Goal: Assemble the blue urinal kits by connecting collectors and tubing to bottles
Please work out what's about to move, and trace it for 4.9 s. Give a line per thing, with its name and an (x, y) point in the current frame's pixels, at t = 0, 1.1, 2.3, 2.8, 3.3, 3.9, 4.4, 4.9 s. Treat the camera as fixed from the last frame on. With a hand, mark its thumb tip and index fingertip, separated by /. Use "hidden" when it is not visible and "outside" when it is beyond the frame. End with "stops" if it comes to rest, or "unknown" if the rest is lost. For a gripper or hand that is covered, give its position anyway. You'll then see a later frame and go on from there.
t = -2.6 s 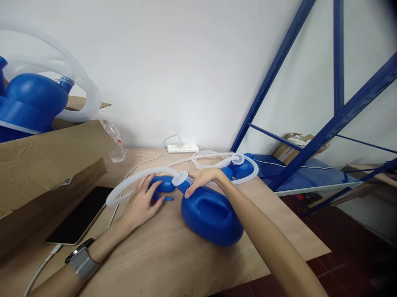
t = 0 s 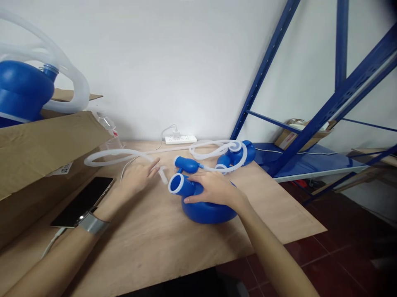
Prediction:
large blue urinal bottle: (208, 205) (217, 196) (217, 196) (217, 196) (217, 196) (217, 196) (218, 197) (221, 192)
translucent corrugated tube with cap: (102, 157) (137, 150) (141, 138) (140, 140) (142, 143) (145, 140) (133, 150) (133, 150)
blue collector cup with handle: (187, 164) (191, 161) hidden (178, 159) (176, 160) (160, 160) (157, 170) (134, 205)
white sealing ring: (176, 183) (192, 187) stops
left hand: (157, 168)/(156, 160) (194, 169)/(185, 154) unknown
right hand: (185, 201)/(186, 183) (202, 158)/(202, 156) (194, 159)/(195, 160) (190, 163)/(197, 164) (190, 157)/(189, 159) (191, 161)/(192, 155) (156, 188)/(149, 153) (126, 217)/(132, 176)

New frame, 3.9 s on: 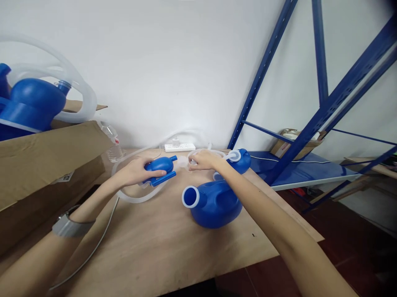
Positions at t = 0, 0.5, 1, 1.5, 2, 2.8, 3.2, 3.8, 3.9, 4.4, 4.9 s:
large blue urinal bottle: (215, 204) (217, 203) (222, 198) stops
translucent corrugated tube with cap: (146, 148) (135, 155) stops
blue collector cup with handle: (160, 167) (157, 177) (135, 214) (160, 202) (171, 191) (172, 188) (172, 189) (176, 184) (177, 184) (168, 195) (167, 199)
translucent round lid: hidden hidden (116, 202) (147, 197) (142, 193) hidden hidden (150, 195) (150, 195) hidden hidden
white sealing ring: hidden hidden hidden hidden (162, 183) (165, 180) (164, 182) (172, 174) (173, 174) (161, 185) (157, 193)
left hand: (166, 170)/(161, 166) (164, 182)/(157, 163) (127, 211)/(139, 184) (153, 180)/(151, 192) (146, 178)/(137, 192) (150, 202)/(162, 198) (149, 202)/(160, 201) (154, 195)/(150, 205) (153, 194)/(147, 205) (154, 200)/(152, 195) (160, 190)/(151, 203)
right hand: (190, 169)/(191, 163) (157, 195)/(151, 161) (127, 224)/(135, 183) (152, 202)/(155, 195) (164, 192)/(169, 184) (165, 192)/(174, 179) (165, 194)/(173, 181) (172, 184)/(177, 177) (172, 184)/(177, 177) (164, 192)/(166, 189) (157, 204)/(161, 193)

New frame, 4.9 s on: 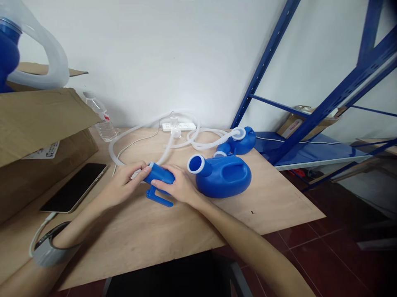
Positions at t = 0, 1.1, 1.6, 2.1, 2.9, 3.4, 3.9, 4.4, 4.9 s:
blue collector cup with handle: (161, 177) (161, 181) (172, 169) (186, 167) (188, 184) stops
white sealing ring: (195, 163) (195, 163) (195, 163) (202, 160) (199, 166) (195, 168) (198, 172) (159, 177) (149, 197)
white sealing ring: (148, 171) (144, 169) (149, 161) (146, 164) stops
left hand: (152, 168)/(144, 181) (152, 168)/(145, 176) (155, 162)/(147, 169) (210, 167)/(203, 173) (205, 170)/(190, 177) (202, 181)/(189, 180) (198, 175)/(184, 177) (167, 180)/(155, 189) (150, 200)/(151, 196)
right hand: (150, 182)/(155, 171) (154, 188)/(160, 168) (165, 172)/(165, 164) (162, 179)/(156, 179) (191, 178)/(197, 164) (190, 179)/(196, 164) (191, 182)/(198, 166) (191, 179)/(197, 162) (178, 193)/(171, 183)

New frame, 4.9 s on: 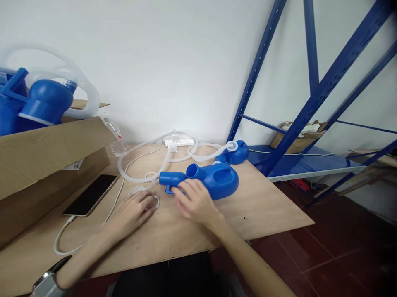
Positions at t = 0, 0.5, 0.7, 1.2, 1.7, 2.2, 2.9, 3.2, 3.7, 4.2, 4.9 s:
blue collector cup with handle: (173, 179) (173, 179) (173, 181) (166, 188) (165, 188) (171, 181) (168, 188) (165, 191) (168, 190) (168, 189) (168, 186)
white sealing ring: (151, 175) (151, 175) (151, 175) (151, 174) (150, 167) (169, 172) (168, 174) (165, 174) (169, 173) stops
left hand: (154, 206)/(155, 203) (142, 197)/(143, 190) (140, 198)/(142, 184) (153, 173)/(152, 172) (153, 163)/(150, 165) (164, 169)/(168, 168) (167, 186)/(165, 169) (166, 195)/(163, 171) (172, 195)/(164, 170) (174, 196)/(162, 170) (172, 187)/(164, 164)
right hand: (178, 198)/(172, 189) (165, 190)/(160, 175) (164, 194)/(160, 180) (159, 193)/(158, 180) (156, 196)/(162, 179) (168, 180)/(174, 163) (172, 175)/(170, 170) (172, 175)/(168, 169) unknown

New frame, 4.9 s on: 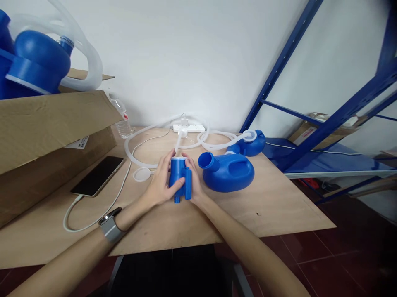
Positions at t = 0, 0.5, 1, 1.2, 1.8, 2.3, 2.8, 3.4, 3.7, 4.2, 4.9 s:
large blue urinal bottle: (228, 172) (228, 172) (228, 172) (228, 172) (225, 174) (201, 179) stops
blue collector cup with handle: (178, 175) (180, 175) (178, 155) (180, 153) (183, 145) stops
white sealing ring: hidden hidden (153, 169) (154, 165) (164, 158) (166, 160) stops
white sealing ring: (178, 158) (173, 170) (176, 167) (177, 166) (181, 163) stops
right hand: (186, 158)/(181, 154) (172, 176)/(175, 163) (178, 162)/(166, 154) (181, 164)/(169, 149) (209, 171)/(210, 151) (175, 178)/(180, 163) (174, 180)/(172, 163) (179, 172)/(163, 155) (178, 173)/(165, 155) (179, 174)/(168, 158) (168, 159)/(169, 158)

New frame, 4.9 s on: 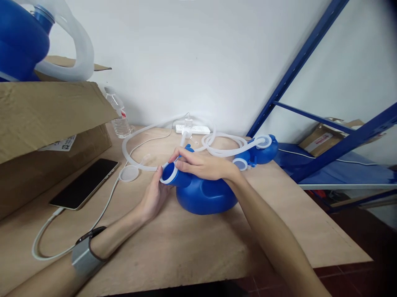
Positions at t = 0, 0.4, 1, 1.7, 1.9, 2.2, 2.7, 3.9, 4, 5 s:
large blue urinal bottle: (205, 191) (206, 194) (208, 196) (211, 199) (212, 201) (212, 199) (212, 200) (235, 187) (235, 187) (224, 187)
translucent round lid: (129, 173) (129, 173) (129, 173) (129, 173) (129, 173) (129, 173) (129, 173) (130, 175) (129, 176) (171, 171)
white sealing ring: (169, 172) (170, 174) (170, 175) (170, 175) (170, 175) (170, 174) (171, 174) (205, 164) (205, 164) (191, 167)
left hand: (163, 162)/(182, 157) (160, 166)/(172, 164) (164, 165)/(171, 160) (165, 164)/(177, 165) (168, 164)/(179, 165) (168, 162)/(177, 164) (172, 158)/(181, 162) (138, 176)/(136, 167) (136, 177)/(136, 167) (173, 168)/(172, 167)
right hand: (168, 170)/(170, 166) (161, 175)/(164, 164) (173, 200)/(160, 174) (179, 187)/(166, 182) (178, 187)/(167, 183) (178, 191)/(165, 168) (177, 192)/(170, 168) (216, 183)/(195, 156) (216, 185)/(195, 160) (199, 189)/(192, 171)

